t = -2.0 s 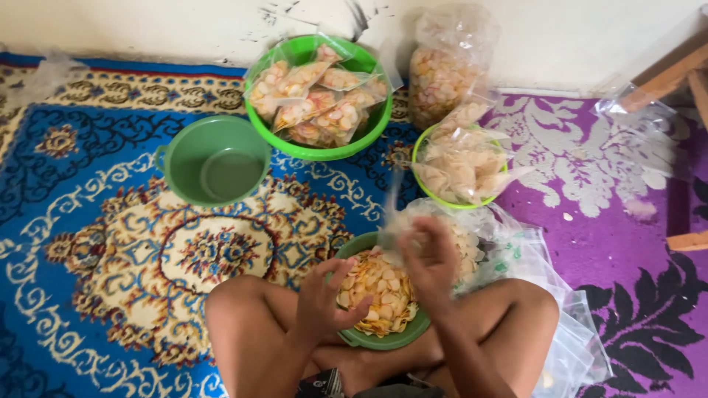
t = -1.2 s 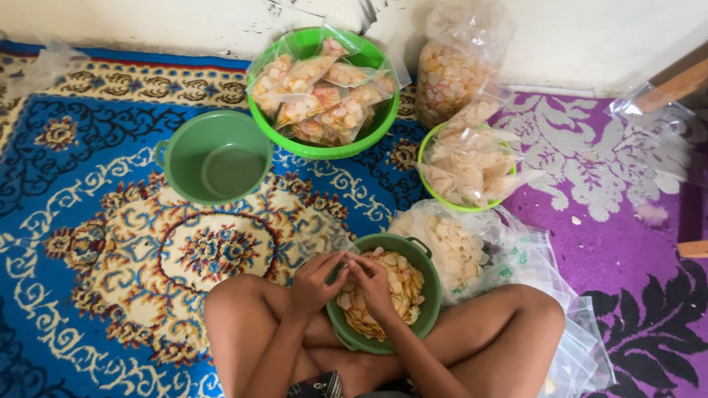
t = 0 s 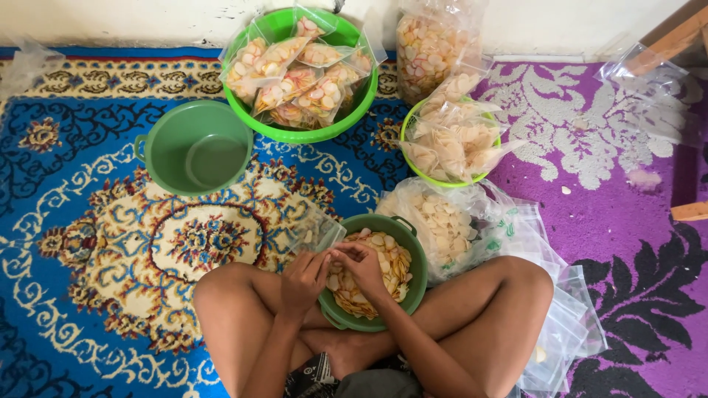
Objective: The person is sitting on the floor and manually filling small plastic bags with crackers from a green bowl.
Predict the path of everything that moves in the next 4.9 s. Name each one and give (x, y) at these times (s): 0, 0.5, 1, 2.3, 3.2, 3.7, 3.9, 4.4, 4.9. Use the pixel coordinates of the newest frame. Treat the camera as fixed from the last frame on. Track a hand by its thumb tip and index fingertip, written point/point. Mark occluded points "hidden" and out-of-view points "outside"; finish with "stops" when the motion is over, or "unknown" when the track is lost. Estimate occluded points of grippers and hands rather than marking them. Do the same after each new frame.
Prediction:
small clear plastic bag: (315, 232) (318, 231) (321, 234) (311, 247) (319, 248) (311, 243) (316, 246) (316, 247) (364, 234)
left hand: (331, 255)/(329, 251) (329, 253)/(328, 251) (342, 260)/(340, 255) (344, 272)/(346, 227) (350, 270)/(350, 235) (342, 253)/(328, 228) (345, 255)/(329, 228) (341, 255)/(331, 224) (401, 264)/(394, 212)
right hand: (332, 254)/(333, 246) (337, 253)/(337, 251) (341, 252)/(338, 241) (338, 258)/(342, 266) (344, 249)/(350, 255) (362, 246)/(361, 231) (389, 251)/(391, 231) (375, 266)/(370, 257) (468, 252)/(472, 245)

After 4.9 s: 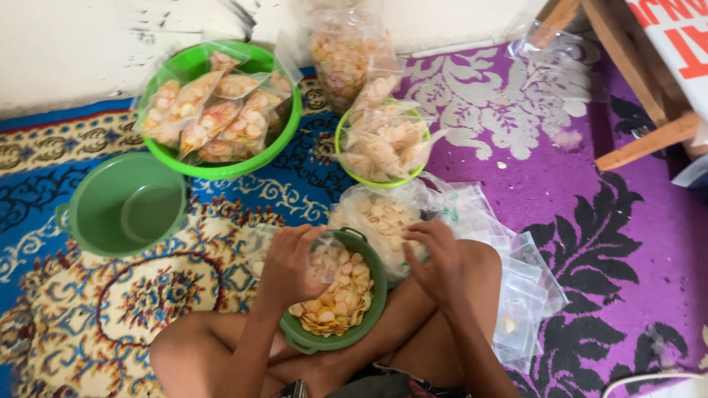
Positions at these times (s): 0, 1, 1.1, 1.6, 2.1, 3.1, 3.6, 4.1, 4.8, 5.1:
small clear plastic bag: (301, 254) (242, 289) (245, 286) (261, 284) (271, 284) (275, 283) stops
left hand: (344, 273)/(324, 225) (282, 284)/(251, 264) (283, 278)/(250, 259) (289, 280)/(258, 258) (310, 282)/(283, 257) (302, 279)/(269, 257) stops
right hand: (401, 244)/(402, 237) (326, 289)/(318, 265) (327, 290)/(322, 272) (319, 271)/(317, 268) (303, 274)/(298, 265) (322, 303)/(321, 302) (313, 278)/(312, 270) (299, 276)/(284, 265) (343, 296)/(339, 284) (322, 291)/(323, 277)

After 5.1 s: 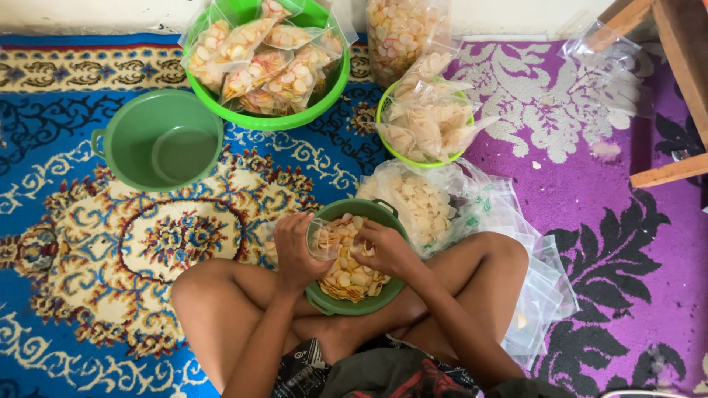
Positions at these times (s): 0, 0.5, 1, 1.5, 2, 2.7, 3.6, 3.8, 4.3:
right hand: (354, 259)/(358, 245) (350, 254)/(352, 245) (347, 267)/(344, 259) (345, 261)/(344, 255) (334, 237)/(342, 224) (348, 227)/(342, 223) (358, 231)/(357, 220) (357, 232)/(357, 219) (365, 225)/(363, 218)

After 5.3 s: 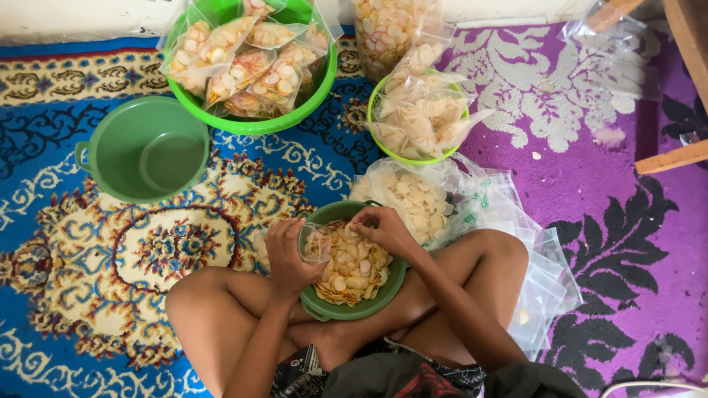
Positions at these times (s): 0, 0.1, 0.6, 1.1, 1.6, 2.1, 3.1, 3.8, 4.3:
small clear plastic bag: (308, 243) (307, 243) (304, 244) (300, 243) (290, 240) (290, 244) (300, 242) stops
left hand: (329, 246)/(305, 219) (329, 245)/(303, 218) (329, 244)/(299, 217) (327, 244)/(295, 219) (317, 237)/(279, 217) (314, 238)/(275, 222) (319, 238)/(287, 217) stops
right hand: (353, 232)/(353, 226) (354, 235)/(353, 229) (318, 244)/(309, 231) (351, 244)/(353, 237) (351, 235)/(350, 233) (311, 278)/(317, 273) (316, 240)/(316, 234) (343, 264)/(340, 257) (331, 233)/(332, 222)

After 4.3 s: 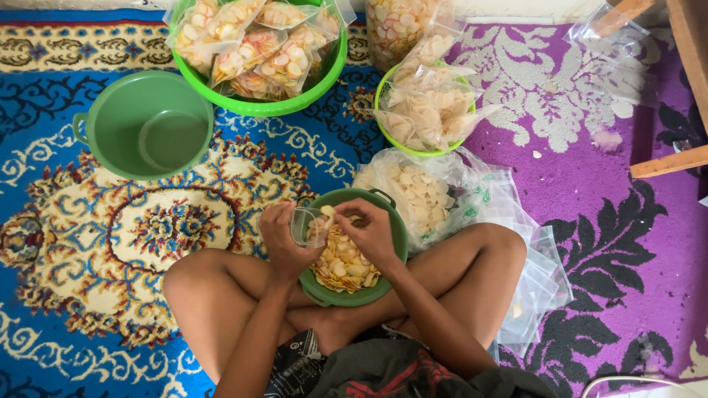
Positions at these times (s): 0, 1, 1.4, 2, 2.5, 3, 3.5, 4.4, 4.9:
right hand: (336, 220)/(338, 209) (348, 238)/(349, 233) (359, 224)/(356, 219) (345, 218)/(349, 221) (345, 225)/(347, 221) (320, 231)/(320, 225) (341, 240)/(343, 224) (343, 225)/(339, 218) (350, 212)/(347, 209)

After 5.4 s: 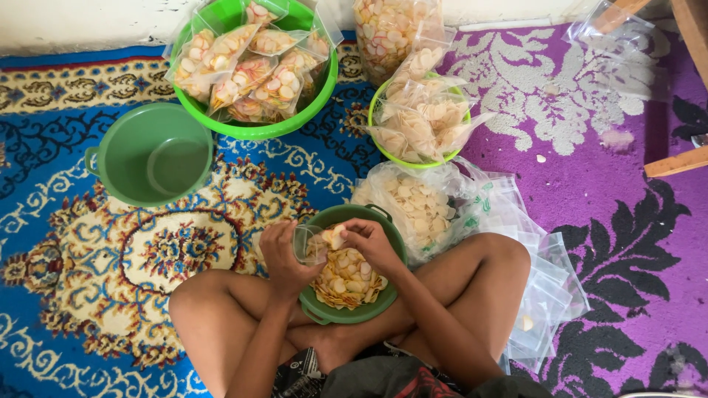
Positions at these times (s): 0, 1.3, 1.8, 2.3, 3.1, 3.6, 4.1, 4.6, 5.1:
right hand: (340, 234)/(337, 229) (347, 256)/(352, 249) (351, 289)/(352, 278) (352, 273)/(352, 269) (324, 238)/(323, 232) (338, 234)/(332, 227) (330, 285)/(333, 276) (329, 287)/(332, 279) (327, 280)/(326, 269)

